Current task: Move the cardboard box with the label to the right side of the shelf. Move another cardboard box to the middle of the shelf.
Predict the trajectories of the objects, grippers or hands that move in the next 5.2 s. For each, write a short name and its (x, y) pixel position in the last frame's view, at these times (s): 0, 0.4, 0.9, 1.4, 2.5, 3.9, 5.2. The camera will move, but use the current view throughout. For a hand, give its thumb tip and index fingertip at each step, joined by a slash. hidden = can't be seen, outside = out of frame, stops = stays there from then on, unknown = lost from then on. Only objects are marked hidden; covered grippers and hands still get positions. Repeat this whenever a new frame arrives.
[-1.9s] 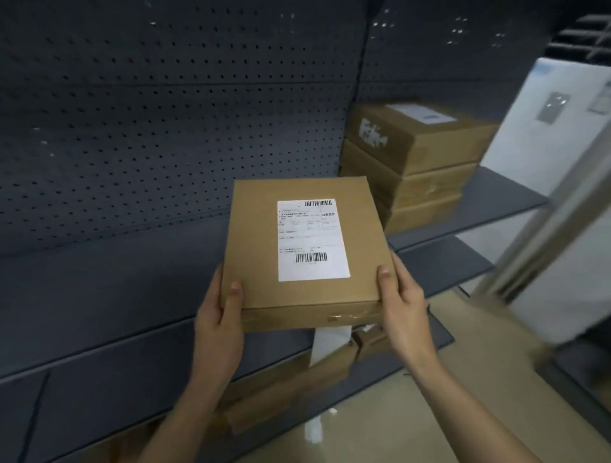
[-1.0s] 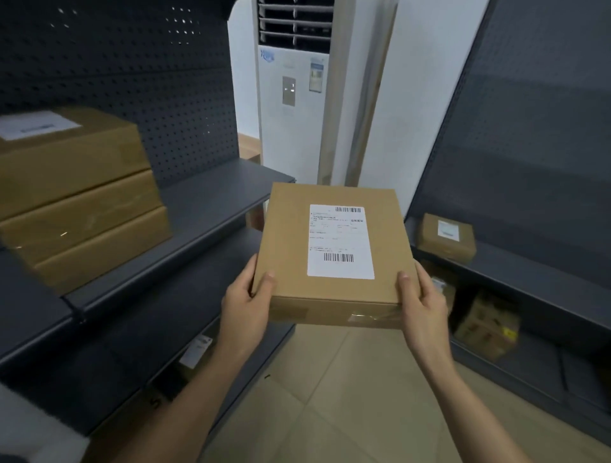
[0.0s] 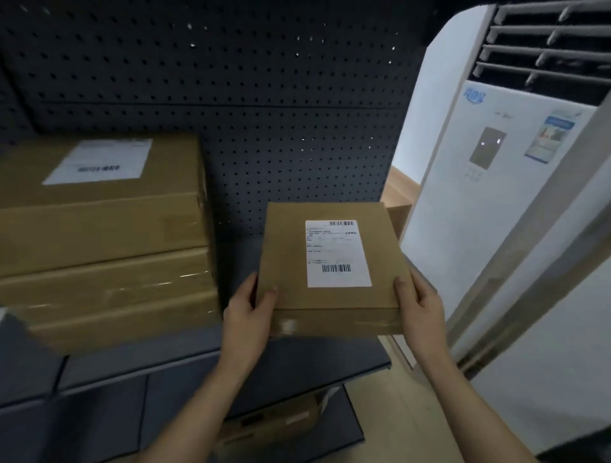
cardboard box with shipping label: (332, 265) (319, 251) (310, 247) (311, 245) (281, 267) stops
left hand: (273, 286)/(278, 272) (275, 273)/(275, 262) (271, 259)/(270, 251) (273, 257)/(273, 258) outside unknown
right hand: (401, 276)/(394, 257) (375, 245)/(363, 243) (361, 242)/(351, 241) (360, 236)/(355, 233) outside unknown

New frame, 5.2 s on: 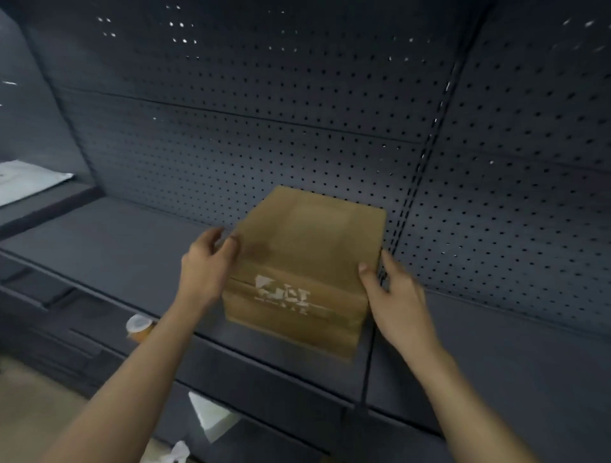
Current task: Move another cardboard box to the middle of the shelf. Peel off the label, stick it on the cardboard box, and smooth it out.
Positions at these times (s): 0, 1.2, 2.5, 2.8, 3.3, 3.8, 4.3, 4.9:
cardboard box with torn sticker residue: (305, 253) outside outside outside outside outside stops
left hand: (238, 235)/(228, 229) (534, 342)/(533, 330) outside outside outside outside outside outside
right hand: (363, 266)/(374, 249) outside outside outside outside outside outside outside

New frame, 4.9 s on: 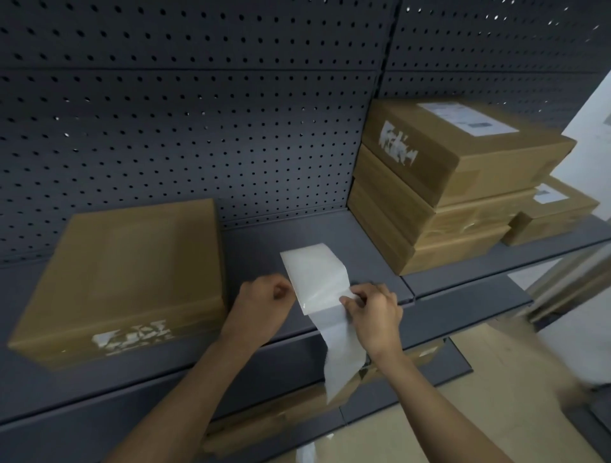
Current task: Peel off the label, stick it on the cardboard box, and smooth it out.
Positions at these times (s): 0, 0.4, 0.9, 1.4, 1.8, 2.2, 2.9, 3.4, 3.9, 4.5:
long white label backing strip: (331, 310) (327, 309) (317, 311) (316, 328) (316, 325) (310, 324) (290, 341) (290, 345) (295, 344) (290, 329)
white barcode shipping label: hidden hidden hidden hidden hidden (309, 267) (290, 280) (288, 275) (295, 273) (337, 262)
left hand: (287, 291)/(294, 296) (293, 284)/(297, 293) (295, 264)/(296, 272) (316, 303)/(322, 270) (308, 331)/(317, 305) (283, 287)/(291, 285) (286, 303)/(294, 298) (286, 305)/(292, 301) (282, 306)/(287, 305) (265, 312)/(272, 314)
right hand: (346, 296)/(350, 293) (345, 286)/(351, 276) (340, 303)/(346, 287) (358, 251)/(332, 261) (332, 252)/(324, 261) (331, 269)/(324, 276) (296, 299)/(289, 288) (290, 305)/(285, 296) (318, 281)/(310, 284) (362, 240)/(356, 246)

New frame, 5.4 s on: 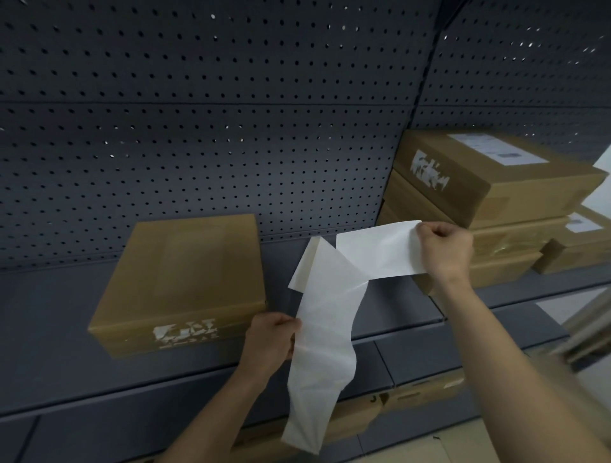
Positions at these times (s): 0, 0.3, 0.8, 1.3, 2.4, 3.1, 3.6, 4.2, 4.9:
long white label backing strip: (325, 334) (323, 337) (322, 340) (318, 347) (318, 305) stops
white barcode shipping label: (382, 250) (392, 240) (402, 226) (375, 225) (306, 244) (185, 243) (184, 261) (181, 259) (180, 256)
left hand: (297, 321)/(303, 331) (296, 324)/(299, 336) (297, 325)/(299, 338) (292, 333)/(296, 344) (253, 293)/(260, 308) (164, 257)/(183, 254) (152, 266)/(167, 270) (153, 267)/(167, 265) (149, 264)/(147, 265)
right hand: (423, 225)/(415, 228) (435, 213)/(427, 214) (446, 203)/(437, 200) (429, 206)/(421, 206) (351, 221)/(341, 220) (184, 291)/(182, 281) (220, 265)/(216, 266) (210, 253)/(206, 254) (201, 250)/(205, 253)

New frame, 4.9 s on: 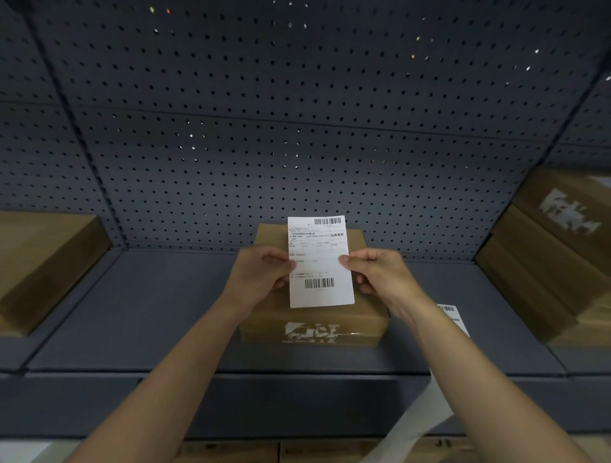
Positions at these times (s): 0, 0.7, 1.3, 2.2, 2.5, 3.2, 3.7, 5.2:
left hand: (293, 264)/(290, 265) (297, 279)/(290, 236) (299, 289)/(297, 244) (299, 282)/(290, 253) (297, 254)/(274, 243) (274, 247)/(262, 234) (274, 262)/(268, 255) (264, 260)/(266, 253)
right hand: (340, 258)/(340, 262) (331, 278)/(338, 265) (332, 286)/(337, 270) (327, 277)/(336, 260) (328, 251)/(345, 251) (341, 238)/(348, 244) (315, 272)/(312, 251) (288, 260)/(292, 236)

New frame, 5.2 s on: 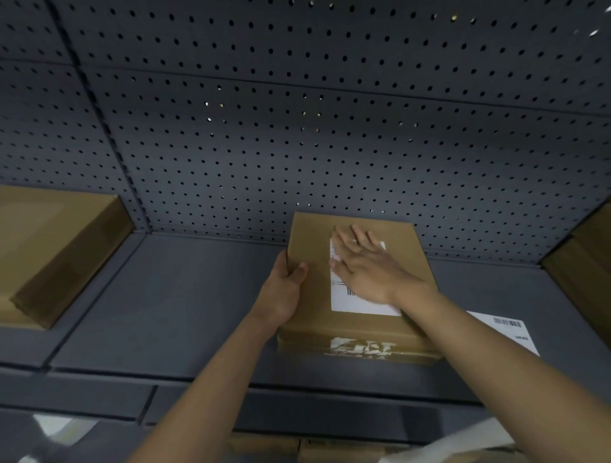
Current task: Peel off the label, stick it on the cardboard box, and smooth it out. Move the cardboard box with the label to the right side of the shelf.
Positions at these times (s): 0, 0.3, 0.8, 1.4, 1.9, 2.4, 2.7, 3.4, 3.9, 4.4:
cardboard box with torn sticker residue: (358, 286) (358, 286) (358, 286) (358, 286) (358, 286) (356, 285) (356, 286) (405, 291) (542, 395) outside
white barcode shipping label: (361, 278) (361, 278) (361, 278) (361, 278) (361, 278) (364, 276) (365, 278) (419, 297) (607, 448) hidden
left hand: (304, 259)/(306, 249) (302, 260)/(306, 250) (302, 259)/(302, 247) (303, 259)/(304, 249) (305, 256)/(298, 245) (290, 273)/(279, 261) (297, 301)/(303, 283) (322, 309)/(319, 281) (440, 423)/(414, 355) outside
right hand: (331, 259)/(335, 230) (324, 305)/(321, 269) (325, 248)/(330, 222) (341, 285)/(341, 252) (359, 250)/(361, 230) (432, 286)/(445, 269) (431, 300)/(420, 287) (513, 349)/(533, 320) outside unknown

